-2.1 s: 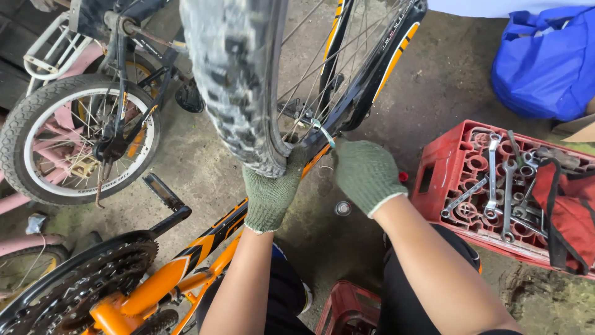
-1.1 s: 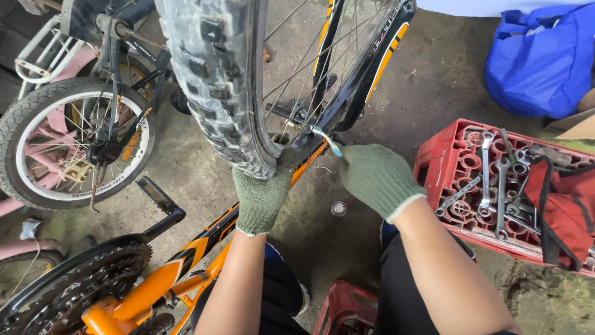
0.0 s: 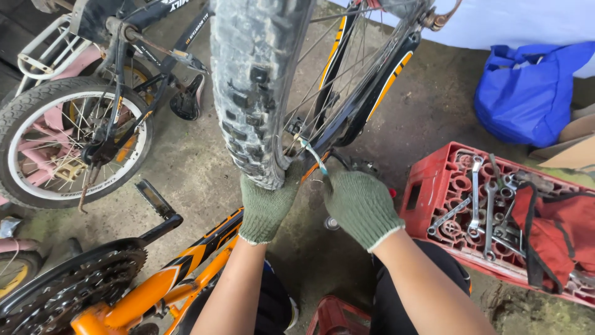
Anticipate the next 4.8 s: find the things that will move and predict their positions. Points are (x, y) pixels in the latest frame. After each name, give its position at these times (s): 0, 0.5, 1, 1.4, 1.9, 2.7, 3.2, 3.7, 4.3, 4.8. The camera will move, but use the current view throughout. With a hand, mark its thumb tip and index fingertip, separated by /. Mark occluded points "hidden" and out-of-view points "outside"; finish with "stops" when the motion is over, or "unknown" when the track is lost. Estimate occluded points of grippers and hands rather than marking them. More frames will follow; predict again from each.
blue and white toothbrush: (319, 161) (318, 155) (321, 154) (315, 150) (321, 157) (328, 150) (319, 165) (315, 161) (314, 161) (327, 156)
large bicycle wheel with knobby gray tire: (302, 74) (289, 64) (277, 45) (250, 65) (279, 59) (279, 69) (271, 69) (268, 72) (270, 68) (275, 68)
left hand: (298, 168)/(290, 158) (294, 170)/(293, 161) (288, 175)/(288, 169) (287, 170)/(284, 159) (295, 163)/(293, 155) (314, 166)/(284, 151) (295, 162)/(293, 155) (294, 165)/(293, 162) (287, 174)/(277, 158) (296, 168)/(264, 146)
right hand: (321, 174)/(336, 178) (324, 176)/(334, 173) (321, 170)/(331, 163) (328, 168)/(331, 150) (317, 181)/(326, 181) (327, 176)/(333, 167) (316, 190)/(324, 197) (315, 196)/(319, 189) (310, 187)/(320, 186) (334, 178)/(336, 166)

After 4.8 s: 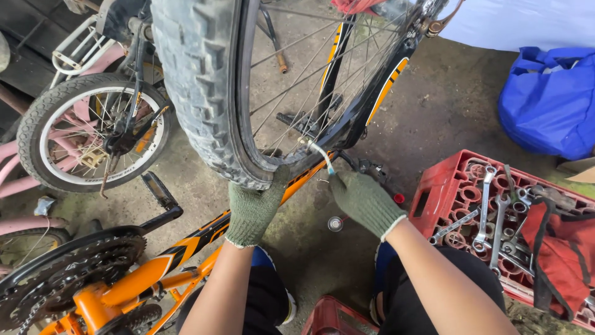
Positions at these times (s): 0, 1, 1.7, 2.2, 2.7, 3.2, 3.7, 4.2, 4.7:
blue and white toothbrush: (327, 161) (332, 156) (329, 155) (323, 163) (326, 162) (322, 167) (323, 165) (321, 163) (314, 169)
left hand: (292, 173)/(264, 149) (303, 182)/(275, 155) (286, 170)/(280, 159) (285, 171)/(278, 161) (284, 172)/(276, 156) (285, 171)/(277, 158) (282, 170)/(277, 157) (285, 171)/(279, 159) (288, 172)/(286, 164)
right hand: (333, 184)/(336, 172) (329, 178)/(335, 180) (326, 173)/(337, 173) (316, 184)/(327, 198) (318, 183)/(325, 202) (314, 197)/(323, 204) (320, 188)/(326, 199) (316, 186)/(328, 197) (314, 189)/(319, 204)

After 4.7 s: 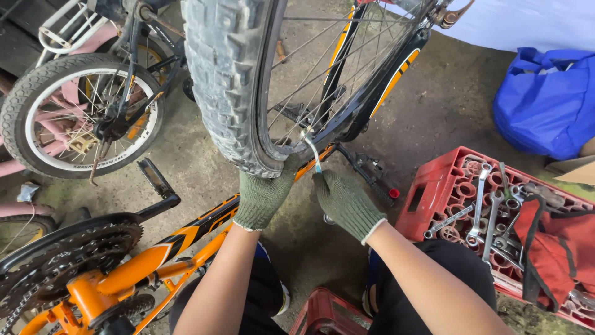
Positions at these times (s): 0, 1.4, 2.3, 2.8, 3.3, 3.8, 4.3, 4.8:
blue and white toothbrush: (317, 159) (341, 155) (331, 142) (329, 146) (339, 140) (340, 139) (330, 147) (328, 146)
large bicycle wheel with knobby gray tire: (291, 68) hidden hidden hidden (296, 69) (294, 69) (295, 69) (305, 69)
right hand: (317, 180)/(320, 194) (343, 178)/(353, 187) (329, 157)/(334, 153) (331, 159)/(333, 157) (344, 157)/(345, 153) (352, 150)/(351, 148) (338, 170)/(344, 169) (327, 172)/(337, 166)

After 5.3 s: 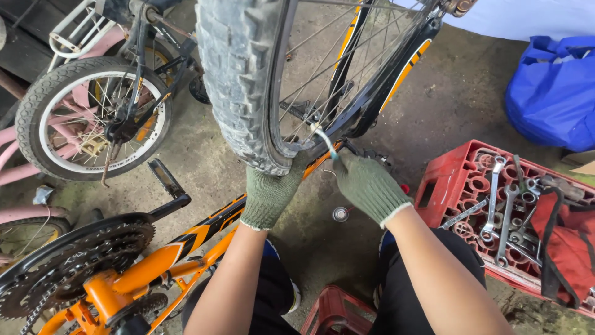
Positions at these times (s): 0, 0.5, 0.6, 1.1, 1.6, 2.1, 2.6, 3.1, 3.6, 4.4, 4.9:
blue and white toothbrush: (329, 145) (328, 144) (325, 148) (326, 156) (330, 150) (321, 159) (322, 161) (317, 168) (318, 155) (327, 142) (340, 140)
large bicycle wheel with knobby gray tire: (302, 65) (296, 64) (301, 66) (304, 69) (295, 66) (299, 65) (299, 65) (297, 66) (299, 65) (283, 59) (293, 58)
left hand: (304, 157)/(297, 147) (302, 157)/(294, 150) (301, 157)/(294, 150) (302, 160)/(295, 153) (299, 158)/(292, 146) (301, 159)/(295, 151) (303, 157)/(297, 148) (305, 158)/(297, 148) (308, 155)/(299, 148) (301, 175)/(265, 134) (305, 164)/(288, 146)
right hand: (323, 173)/(336, 166) (330, 170)/(340, 161) (329, 178)/(337, 170) (334, 191)/(332, 188) (324, 177)/(334, 187) (332, 181)/(325, 200) (318, 186)/(315, 194) (317, 203)/(314, 196) (317, 186)/(317, 200) (338, 157)/(341, 152) (347, 153)/(345, 148)

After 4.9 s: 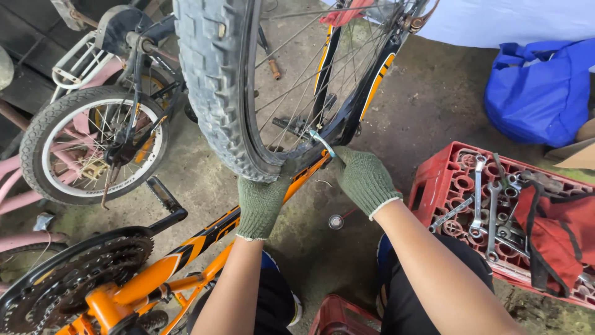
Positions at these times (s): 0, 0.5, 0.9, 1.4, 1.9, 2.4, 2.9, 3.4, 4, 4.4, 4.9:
blue and white toothbrush: (327, 146) (319, 149) (321, 149) (322, 143) (320, 146) (324, 152) (336, 151) (328, 153) (327, 156) (331, 151) (339, 148)
large bicycle wheel with knobby gray tire: (277, 73) (283, 76) (284, 79) (279, 80) (286, 80) (294, 80) stops
left hand: (294, 169)/(278, 153) (297, 170)/(272, 146) (293, 168)/(281, 149) (292, 168)/(285, 159) stops
right hand: (334, 157)/(333, 154) (322, 162)/(326, 157) (325, 164)/(331, 158) (325, 171)/(337, 169) (331, 169)/(336, 168) (331, 181)/(340, 180) (335, 178)/(345, 172) (322, 178)/(326, 173) (318, 177)/(320, 180) (323, 168)/(321, 181) (324, 165)/(324, 178)

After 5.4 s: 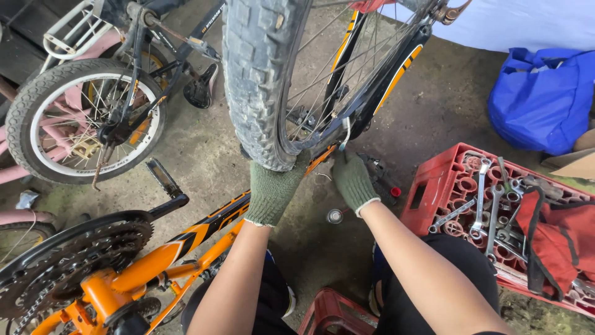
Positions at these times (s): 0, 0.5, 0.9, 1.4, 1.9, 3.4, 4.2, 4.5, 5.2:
blue and white toothbrush: (348, 137) (342, 140) (347, 139) (344, 140) (334, 147) (318, 161) (340, 142) (312, 169) (327, 163)
large bicycle wheel with knobby gray tire: (309, 68) (307, 64) (313, 68) (306, 68) (305, 62) (299, 62) (298, 63) (294, 63) (299, 66)
right hand: (327, 157)/(328, 169) (329, 160)/(330, 172) (338, 156)/(327, 161) (322, 156)/(322, 167) (317, 169)/(308, 174) (302, 179)/(297, 190) (324, 157)/(318, 164) (300, 190)/(290, 199) (310, 180)/(304, 190)

